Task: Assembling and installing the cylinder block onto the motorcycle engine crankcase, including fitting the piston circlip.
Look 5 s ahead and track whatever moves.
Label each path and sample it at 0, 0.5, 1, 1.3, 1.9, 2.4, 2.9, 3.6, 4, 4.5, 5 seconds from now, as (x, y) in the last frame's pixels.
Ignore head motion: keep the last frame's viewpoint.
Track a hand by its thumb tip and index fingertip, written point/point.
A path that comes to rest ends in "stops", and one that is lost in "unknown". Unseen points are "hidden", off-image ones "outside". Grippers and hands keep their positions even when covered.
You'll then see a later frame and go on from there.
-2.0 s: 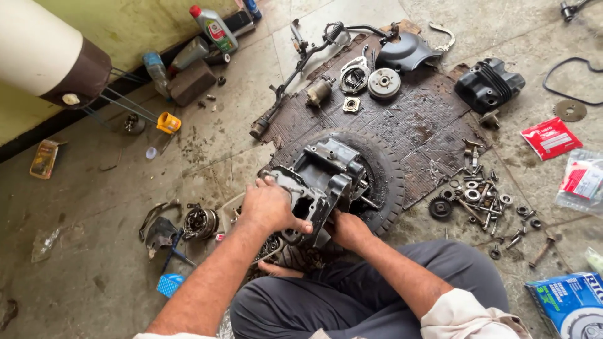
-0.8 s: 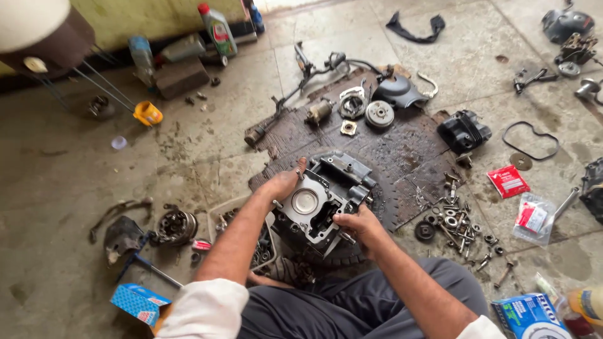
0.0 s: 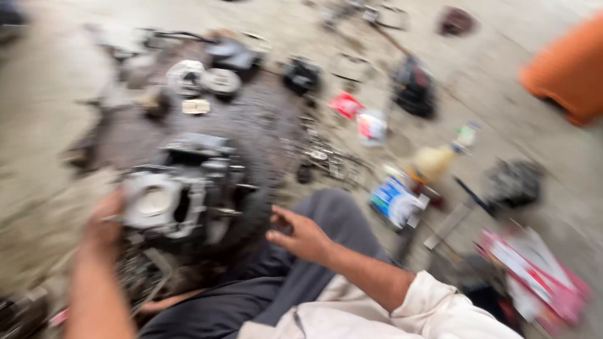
engine crankcase with cylinder block: (184, 196) (159, 199) (145, 208) (119, 223) (118, 237) (116, 227) (116, 224) (117, 225) (119, 225) (119, 225) (115, 235)
red-headed mallet: (415, 229) (398, 215) (434, 194) (471, 169) (264, 182) (258, 178) (256, 176) (263, 182) (260, 181) (253, 181) (264, 185)
left hand: (117, 194)/(128, 192) (161, 182)/(174, 179) (107, 198)/(128, 183) (104, 209)/(126, 186) (124, 195)/(150, 176) (129, 191)/(147, 172) (128, 192)/(147, 172) (127, 193)/(145, 172) (128, 191)/(146, 171) (129, 193)/(142, 170) (133, 191)/(115, 178)
right hand: (269, 237)/(274, 208) (376, 231)/(389, 232) (418, 203)/(423, 206) (453, 200)/(455, 196) (306, 215)/(295, 184) (295, 203)/(286, 178) (294, 203)/(284, 174) (302, 209)/(293, 180) (298, 208)/(289, 178) (294, 205)/(284, 175) (306, 212)/(295, 184)

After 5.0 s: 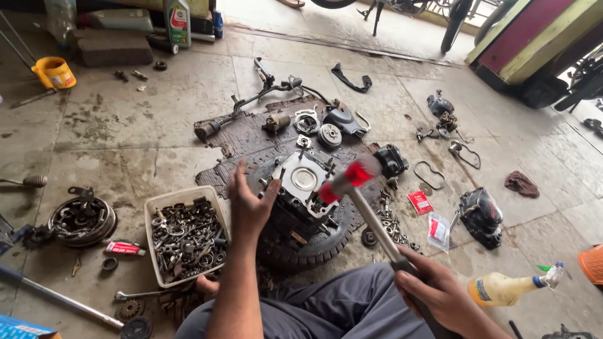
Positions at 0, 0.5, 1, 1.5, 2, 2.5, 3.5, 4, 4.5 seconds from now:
red-headed mallet: (381, 234) (419, 296) (407, 308) (400, 313) (408, 306) (402, 311) (384, 235) (373, 226) (353, 203)
left hand: (276, 181)/(251, 166) (376, 291)/(393, 257) (418, 290)/(377, 217) (384, 293)/(392, 244) (378, 260)/(373, 250) (393, 275)/(379, 236) (269, 186)/(268, 180) stops
right hand: (403, 277)/(393, 249) outside/(440, 318) outside/(419, 314) outside/(417, 326) outside/(437, 329) outside/(417, 337) (411, 275)/(400, 253) (398, 272)/(389, 257) (379, 239)/(368, 222)

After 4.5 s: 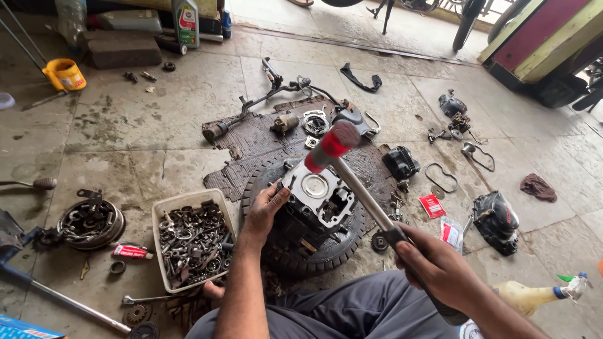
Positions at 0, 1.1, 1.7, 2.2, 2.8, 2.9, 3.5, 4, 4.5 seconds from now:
red-headed mallet: (374, 209) (387, 189) (374, 207) (367, 210) (345, 213) (347, 213) (357, 204) (333, 212) (361, 222)
right hand: (402, 247)/(389, 229) (411, 229)/(396, 217) (386, 264)/(390, 222) (380, 259)/(384, 221) (365, 262)/(364, 221) (367, 257)/(365, 219) (366, 270)/(372, 225) (340, 274)/(347, 229) (370, 303)/(379, 247)

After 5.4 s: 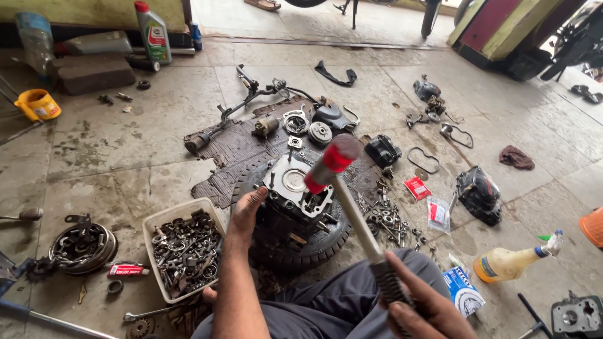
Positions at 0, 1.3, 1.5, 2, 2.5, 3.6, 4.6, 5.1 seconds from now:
red-headed mallet: (364, 234) (379, 244) (377, 245) (360, 236) (356, 234) (354, 234) (361, 218) (362, 212)
left hand: (263, 190)/(274, 194) (263, 192)/(269, 192) (263, 193)/(268, 193) (265, 193)/(264, 192) (263, 192)/(267, 192) (263, 191)/(261, 192) (262, 193)/(267, 194) (263, 193)/(270, 196)
right hand: (397, 312)/(392, 259) (406, 310)/(399, 264) (404, 309)/(396, 265) (392, 299)/(390, 254) (388, 286)/(381, 243) (383, 288)/(375, 248) (394, 256)/(377, 218) (399, 238)/(378, 210)

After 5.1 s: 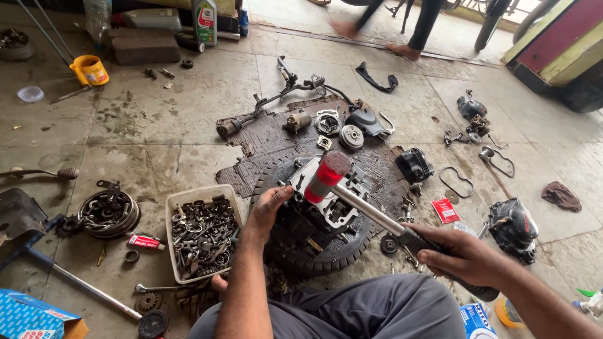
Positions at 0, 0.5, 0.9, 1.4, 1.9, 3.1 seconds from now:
red-headed mallet: (386, 223) (381, 223) (379, 213) (381, 204) (371, 210) outside
left hand: (288, 188)/(293, 192) (287, 187)/(292, 189) (288, 187)/(290, 188) (288, 188)/(292, 190) (289, 186)/(294, 190) (288, 226)/(258, 207)
right hand: (423, 256)/(403, 224) (416, 257)/(398, 224) (396, 266)/(397, 227) (392, 257)/(396, 221) (387, 253)/(380, 216) outside

